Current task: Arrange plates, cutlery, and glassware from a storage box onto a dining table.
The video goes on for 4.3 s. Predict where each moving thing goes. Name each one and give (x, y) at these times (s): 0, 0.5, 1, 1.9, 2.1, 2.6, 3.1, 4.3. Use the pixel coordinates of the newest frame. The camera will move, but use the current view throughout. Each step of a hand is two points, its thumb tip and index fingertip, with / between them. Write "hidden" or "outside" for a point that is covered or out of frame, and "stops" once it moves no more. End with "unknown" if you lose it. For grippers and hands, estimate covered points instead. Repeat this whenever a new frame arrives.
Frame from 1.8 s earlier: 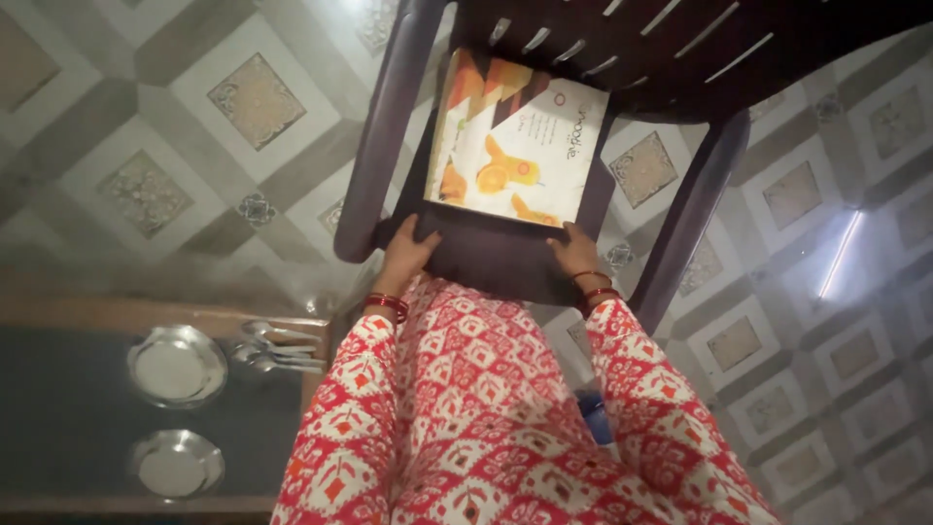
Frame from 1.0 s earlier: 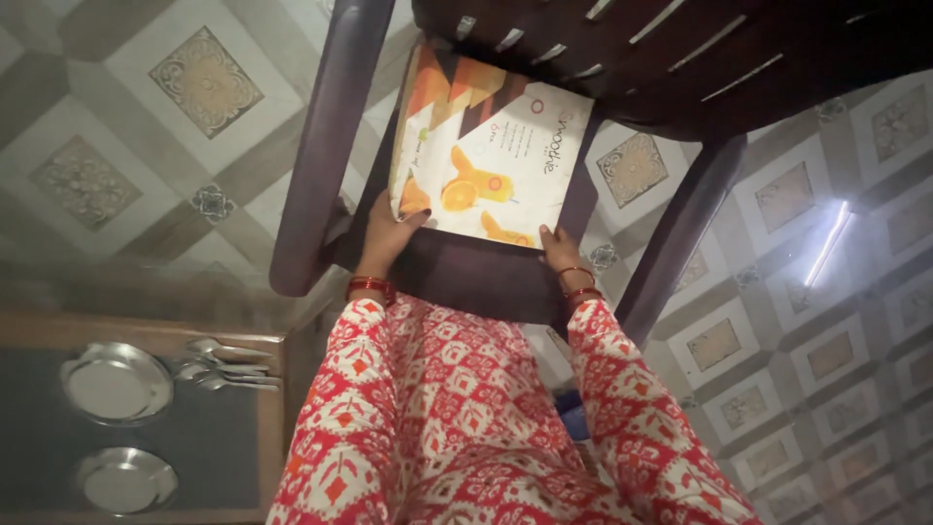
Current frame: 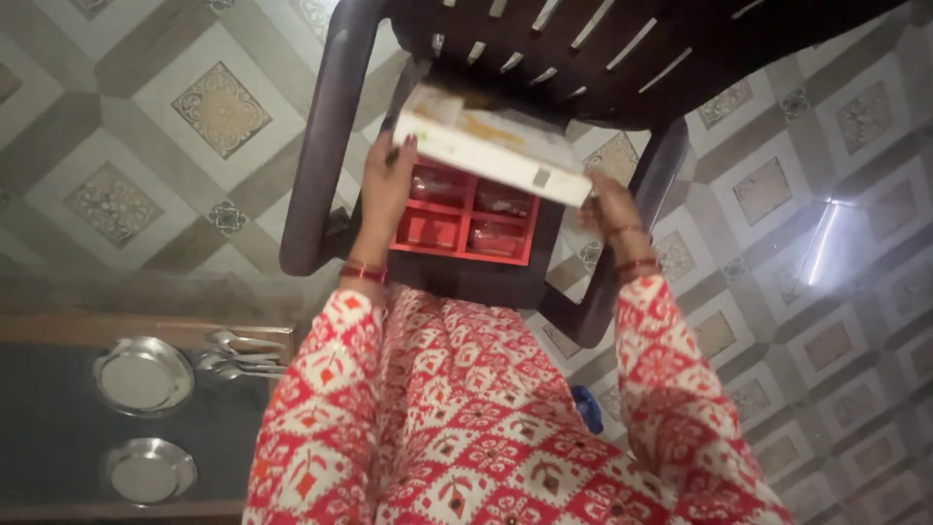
printed cardboard box lid: (493, 139) (523, 95) (509, 100) stops
red six-compartment tray: (466, 211) (466, 211) (456, 198) (447, 226) (444, 222) (452, 244) (444, 239) (451, 252)
clear drinking glass: hidden (432, 152) (432, 152) (419, 179) (413, 177) (413, 207) (406, 207) (413, 225)
clear drinking glass: hidden (506, 163) (506, 163) (505, 191) (502, 187) (494, 198) (483, 198) (503, 209)
clear drinking glass: (504, 201) (504, 201) (504, 201) (499, 236) (496, 234) (501, 242) (486, 241) (504, 252)
clear drinking glass: (436, 185) (436, 185) (436, 185) (421, 227) (418, 225) (426, 252) (428, 249) (430, 264)
left hand: (411, 141)/(401, 136) (410, 211)/(393, 193) (431, 262)/(412, 247) (398, 229)/(373, 217) (397, 231)/(376, 217) (407, 266)/(385, 258) (419, 244)/(395, 220) (398, 245)/(379, 237)
right hand: (592, 170)/(581, 181) (629, 120)/(624, 123) (511, 217)/(514, 206) (523, 230)/(518, 238) (515, 237)/(523, 238) (516, 239)/(520, 240) (509, 209)/(513, 186) (530, 237)/(543, 241)

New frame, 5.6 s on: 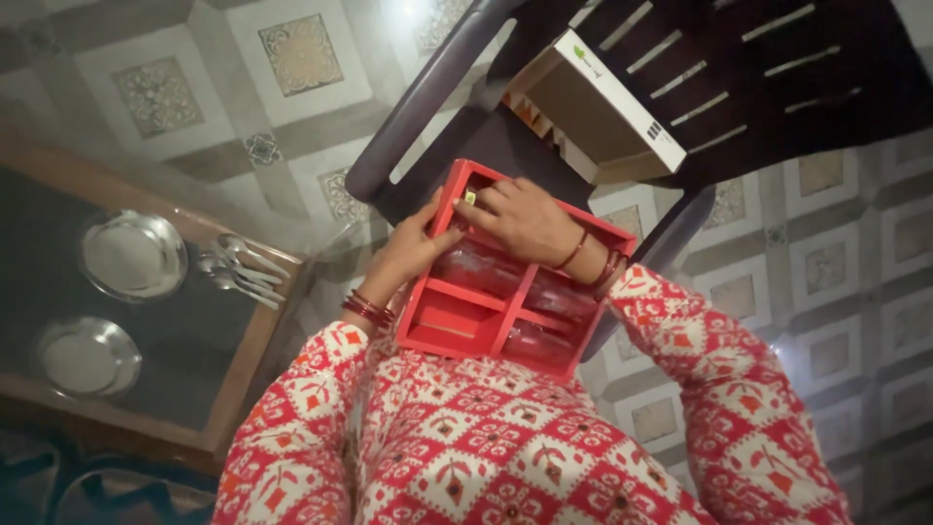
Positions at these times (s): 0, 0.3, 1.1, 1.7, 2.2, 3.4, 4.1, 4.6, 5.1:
red six-compartment tray: (513, 277) (508, 277) (488, 279) (470, 303) (425, 335) (329, 405) (316, 411) stops
clear drinking glass: (484, 200) (473, 201) hidden hidden (353, 312) (352, 269) stops
clear drinking glass: hidden hidden hidden hidden (427, 266) (282, 349) (263, 362) (256, 353) (269, 341)
clear drinking glass: (560, 298) (555, 296) (544, 304) (526, 306) (463, 303) (346, 351) (327, 358) (325, 349) (332, 351)
clear drinking glass: (478, 270) (474, 271) (472, 281) (450, 312) (392, 356) (329, 450) (320, 458) (316, 454) (311, 449)
left hand: (458, 235)/(443, 190) (457, 234)/(437, 188) (453, 255)/(430, 200) (423, 295)/(396, 248) (357, 366)/(341, 347) (302, 487)/(289, 470) (299, 499)/(293, 484) (291, 494)/(289, 476) (282, 491)/(266, 480)
right hand: (488, 224)/(459, 203) (486, 227)/(457, 204) (468, 235)/(440, 223) (416, 277)/(415, 266) (411, 268)/(413, 253) (374, 261)/(377, 258) (367, 259)/(366, 258) (355, 267)/(341, 262) (288, 338)/(272, 337)

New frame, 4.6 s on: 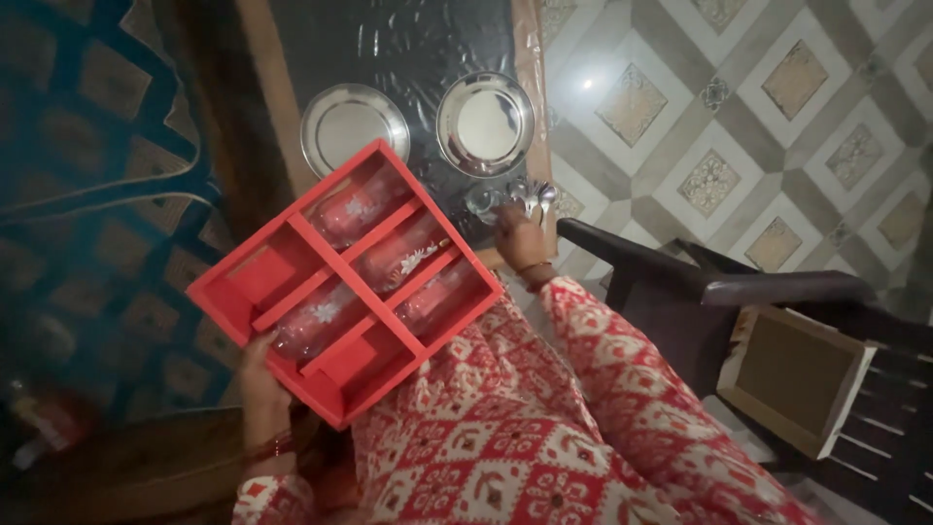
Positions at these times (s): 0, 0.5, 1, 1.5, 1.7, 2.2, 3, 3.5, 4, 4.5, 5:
red six-compartment tray: (347, 283) (362, 288) (353, 345) (353, 356) (361, 361) (368, 366) (358, 368) (328, 357) (281, 330) (271, 317) (285, 307)
clear drinking glass: (357, 201) (394, 209) (388, 292) (406, 304) (417, 310) (426, 317) (405, 339) (401, 339) (438, 242) (414, 208) (411, 205)
clear drinking glass: (404, 254) (425, 265) (411, 334) (411, 357) (415, 365) (422, 376) (413, 372) (389, 346) (340, 307) (327, 286) (344, 272)
clear drinking glass: (315, 321) (328, 316) (314, 356) (316, 361) (323, 362) (329, 366) (316, 373) (288, 372) (244, 363) (238, 359) (256, 346)
left hand: (271, 332)/(276, 315) (276, 325)/(268, 302) (263, 353)/(262, 328) (271, 349)/(274, 310) (283, 345)/(288, 307) (293, 345)/(293, 302) (275, 362)/(278, 333) (243, 371)/(241, 341) (195, 374)/(186, 345) (189, 377)/(171, 349) (203, 368)/(207, 356)
right hand: (494, 224)/(491, 211) (467, 236)/(460, 223) (413, 296)/(399, 269) (425, 311)/(431, 290) (439, 322)/(442, 303) (453, 330)/(458, 316) (433, 366)/(435, 326) (412, 371)/(418, 314) (449, 268)/(459, 222) (429, 222)/(426, 198) (426, 216)/(418, 183)

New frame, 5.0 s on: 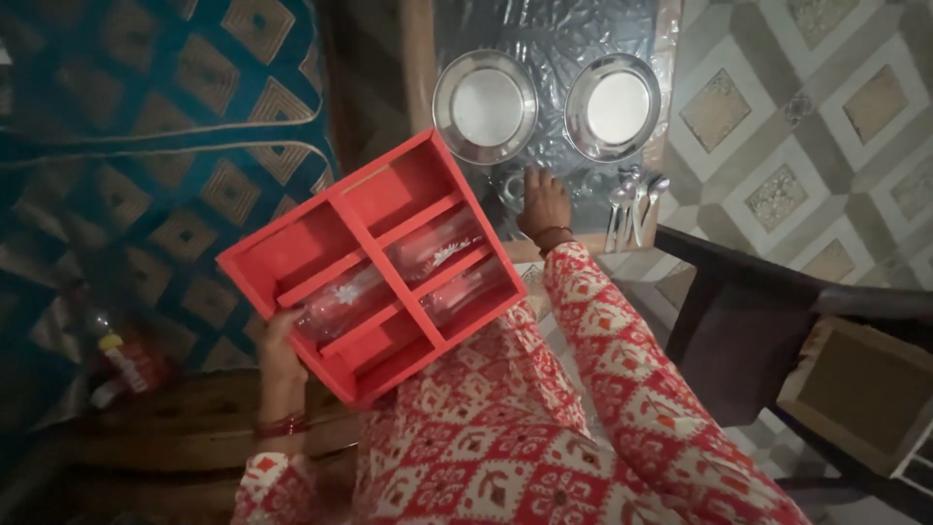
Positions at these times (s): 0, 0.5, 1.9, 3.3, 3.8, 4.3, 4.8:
red six-compartment tray: (373, 268) (394, 270) (445, 311) (428, 263) (436, 246) (429, 256) (439, 258)
clear drinking glass: (516, 190) (602, 337) stops
clear drinking glass: (434, 245) (456, 255) (502, 349) (646, 333) (690, 156) (687, 112) (669, 115)
clear drinking glass: (341, 302) (361, 296) (405, 314) (382, 282) (390, 266) (392, 281) (402, 283)
left hand: (293, 313)/(295, 303) (311, 304)/(314, 286) (362, 309)/(363, 276) (341, 274)/(338, 246) (351, 260)/(354, 243) (352, 285)/(347, 261) (363, 284)/(358, 258)
right hand: (528, 204)/(529, 169) (506, 243)/(509, 233) (505, 339)/(508, 303) (646, 284)/(610, 239) (662, 167)/(699, 138) (661, 125)/(698, 99) (654, 122)/(697, 89)

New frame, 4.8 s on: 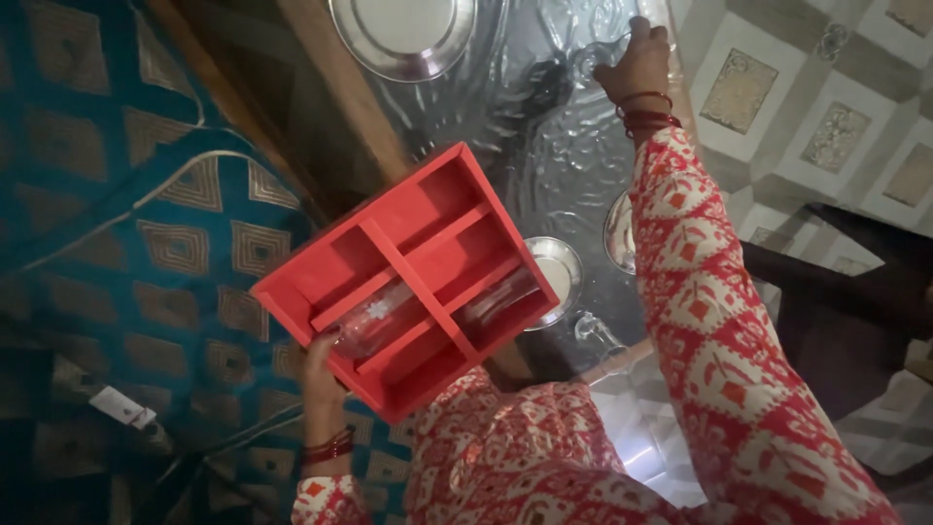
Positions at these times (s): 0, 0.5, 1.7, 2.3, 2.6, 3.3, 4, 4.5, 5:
red six-compartment tray: (405, 281) (408, 262) (447, 322) (441, 324) (393, 328) (327, 322) (283, 299) (277, 297) (349, 295)
clear drinking glass: (598, 63) (456, 63) (456, 63) (456, 63) (456, 63) (456, 63) (456, 63) (456, 63) hidden
clear drinking glass: (373, 318) (358, 323) (376, 399) (358, 468) outside (357, 144) (376, 123) outside outside
left hand: (331, 332)/(321, 305) (328, 311)/(308, 279) (366, 312)/(346, 257) (359, 311)/(340, 269) (309, 330)/(287, 287) (243, 361)/(231, 332) (204, 368)/(185, 336) (200, 370)/(185, 339) (262, 337)/(251, 302)
right hand: (598, 70)/(633, 21) (600, 46)/outside (432, 336)/(425, 308) (434, 391)/(419, 350) (408, 426)/(392, 375) (388, 147)/(398, 88) (402, 131)/(409, 78) (398, 145)/(422, 72) (483, 303)/(488, 279)

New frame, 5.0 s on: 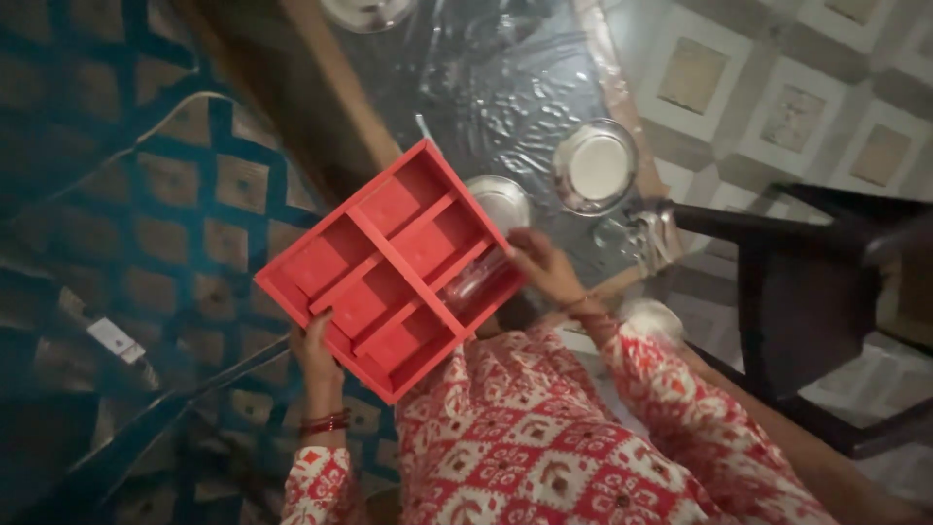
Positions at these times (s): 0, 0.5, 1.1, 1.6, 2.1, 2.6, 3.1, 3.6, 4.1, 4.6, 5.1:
red six-compartment tray: (392, 271) (486, 254) (469, 250) (455, 260) (597, 196) (700, 216) (751, 213) (750, 202) (756, 201) (771, 188) (771, 188)
stack of small floral plates: (652, 324) (652, 324) (652, 324) (652, 324) (652, 324) (652, 324) (652, 324) (463, 138) (463, 143) (471, 146) (526, 150)
left hand: (324, 315)/(309, 291) (398, 284)/(380, 254) (373, 286)/(370, 266) (366, 263)/(352, 238) (469, 129)/(495, 120) (582, 174)/(574, 149) (513, 198)/(507, 191) (429, 192)/(411, 196) (441, 186)/(433, 186) (447, 192)/(445, 192) (482, 193)/(485, 188)
right hand: (513, 254)/(513, 235) (592, 259)/(594, 229) (578, 249)/(569, 230) (549, 287)/(544, 279) (653, 279)/(642, 268) (707, 310)/(681, 318) (722, 265)/(693, 262) (717, 251)/(695, 248) (695, 259)/(662, 260) (613, 253)/(609, 254) (589, 165)/(573, 171)

